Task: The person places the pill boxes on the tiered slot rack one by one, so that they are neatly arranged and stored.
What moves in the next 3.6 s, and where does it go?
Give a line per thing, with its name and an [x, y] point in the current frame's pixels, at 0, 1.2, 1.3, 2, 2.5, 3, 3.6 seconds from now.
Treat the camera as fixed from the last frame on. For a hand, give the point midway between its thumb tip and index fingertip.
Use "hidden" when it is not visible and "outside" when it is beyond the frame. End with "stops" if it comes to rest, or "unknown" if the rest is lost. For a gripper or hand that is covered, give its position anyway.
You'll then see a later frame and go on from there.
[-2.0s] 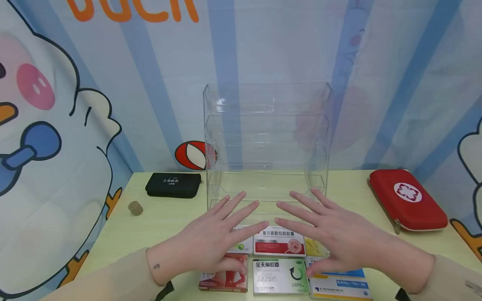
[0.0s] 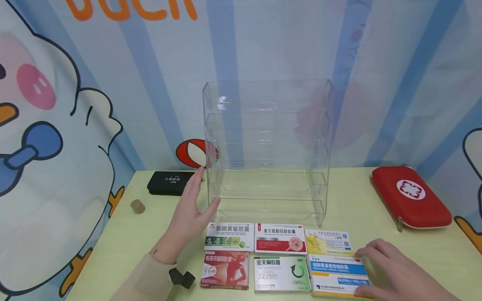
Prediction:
blue, white and orange pill box: [340, 277] [343, 281] [345, 283] [321, 208] [287, 142] [265, 102] [257, 83]
left hand: [214, 180] [215, 189] [215, 189] [215, 191] stops
right hand: [343, 266] [349, 264] [350, 261] [338, 200] [305, 142] [283, 103] [274, 87]

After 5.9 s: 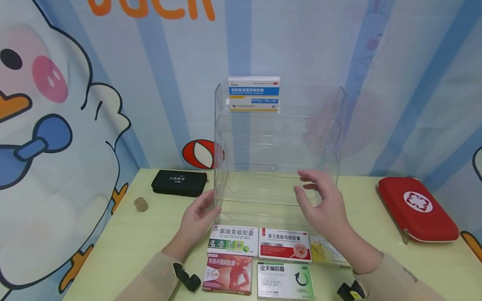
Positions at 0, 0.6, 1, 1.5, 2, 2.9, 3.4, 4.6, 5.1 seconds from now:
white and green pill box with circular arrow: [285, 281] [285, 281] [285, 281] [285, 280] [287, 283] [292, 280] [302, 244] [315, 116] [322, 73]

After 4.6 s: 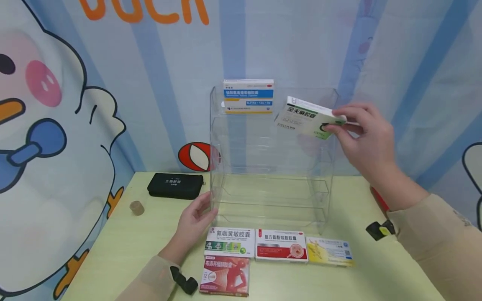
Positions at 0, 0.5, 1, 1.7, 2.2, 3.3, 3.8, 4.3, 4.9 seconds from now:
white and green pill box with circular arrow: [309, 118] [314, 76] [314, 75] [305, 92] [303, 99] stops
right hand: [323, 124] [329, 87] [324, 80] [313, 94] [311, 97] [311, 105] [281, 152] [258, 199] [240, 232]

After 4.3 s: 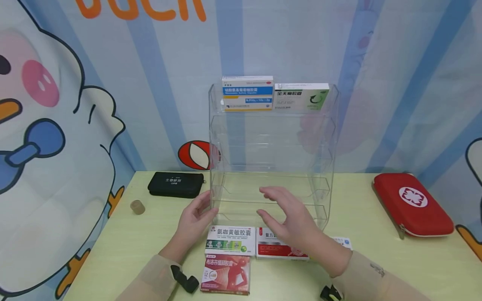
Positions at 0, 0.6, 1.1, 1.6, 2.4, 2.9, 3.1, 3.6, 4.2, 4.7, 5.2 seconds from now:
red pill box with body picture: [225, 274] [225, 274] [225, 274] [225, 276] [226, 274] [232, 259] [239, 244] [254, 194] [258, 136] [252, 120] [243, 128]
right hand: [258, 197] [241, 231] [234, 256] [234, 264] [234, 259] [242, 246] [249, 234] [266, 190] [270, 137] [263, 120] [254, 127]

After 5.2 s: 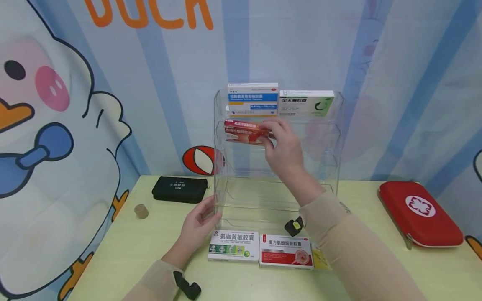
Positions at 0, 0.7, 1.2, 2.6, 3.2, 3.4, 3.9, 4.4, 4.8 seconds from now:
yellow and white pill box: [324, 259] [324, 259] [324, 259] [324, 259] [324, 259] [324, 259] [339, 263] [342, 262] [347, 253]
right hand: [259, 133] [256, 133] [267, 141] [303, 221] [328, 234] [328, 242] [330, 249] [337, 244] [340, 234]

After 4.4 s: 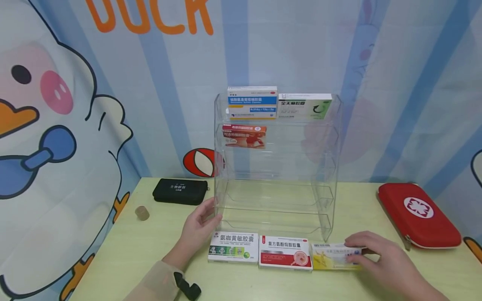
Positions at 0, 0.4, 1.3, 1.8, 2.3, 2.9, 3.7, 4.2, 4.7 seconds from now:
yellow and white pill box: [337, 258] [338, 247] [321, 186] [308, 151] [303, 127] [298, 135] [295, 139] stops
right hand: [336, 245] [338, 235] [329, 186] [317, 152] [311, 128] [303, 135] [299, 140] [300, 141] [299, 156]

